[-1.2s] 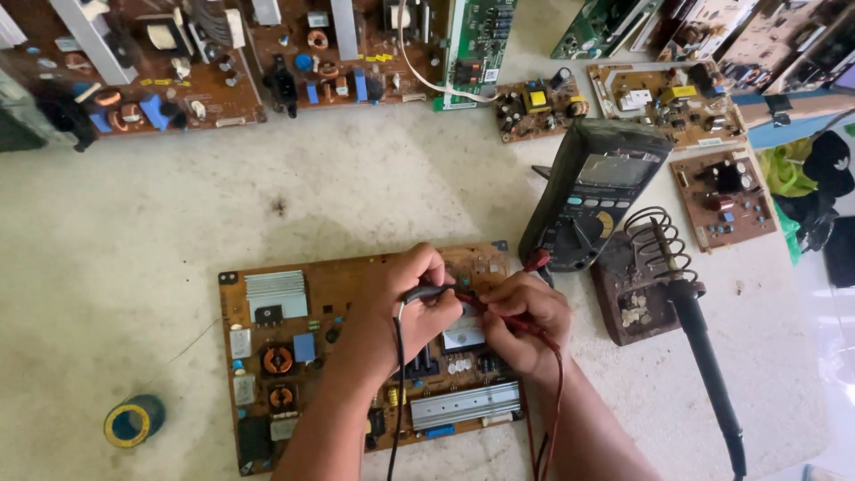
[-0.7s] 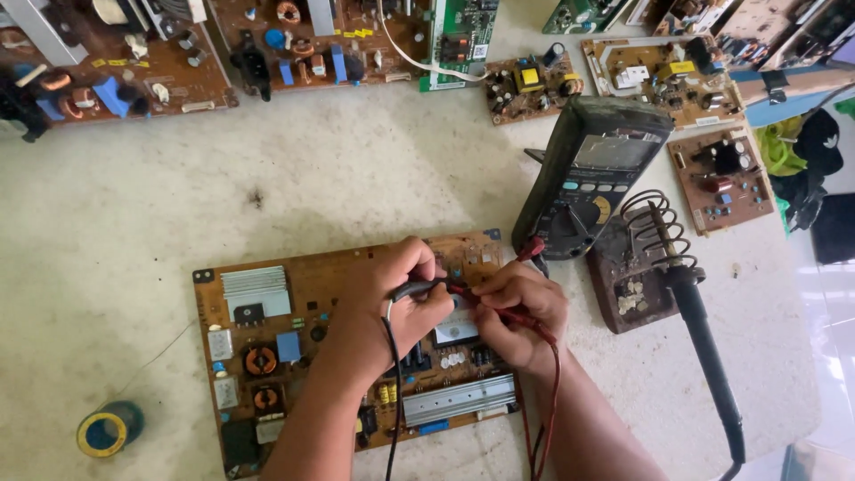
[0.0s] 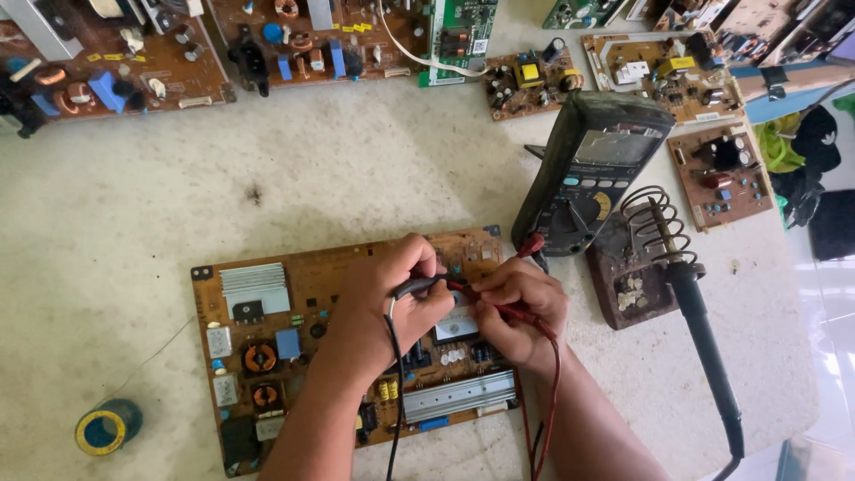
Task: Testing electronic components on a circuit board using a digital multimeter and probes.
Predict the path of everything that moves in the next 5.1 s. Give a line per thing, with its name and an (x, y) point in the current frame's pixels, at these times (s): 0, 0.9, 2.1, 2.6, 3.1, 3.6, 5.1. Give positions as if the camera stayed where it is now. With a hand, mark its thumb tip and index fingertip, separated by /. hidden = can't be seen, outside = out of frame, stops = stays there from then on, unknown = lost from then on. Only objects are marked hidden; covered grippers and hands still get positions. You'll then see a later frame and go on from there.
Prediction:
black multimeter probe: (418, 283) (419, 284) (419, 284) (419, 284) (418, 285) (418, 285) (346, 339)
left hand: (440, 283)/(428, 283) (440, 284)/(430, 283) (439, 284)/(429, 283) (440, 284)/(431, 283) (441, 284)/(430, 283) (440, 285)/(429, 284) (381, 330)/(356, 335)

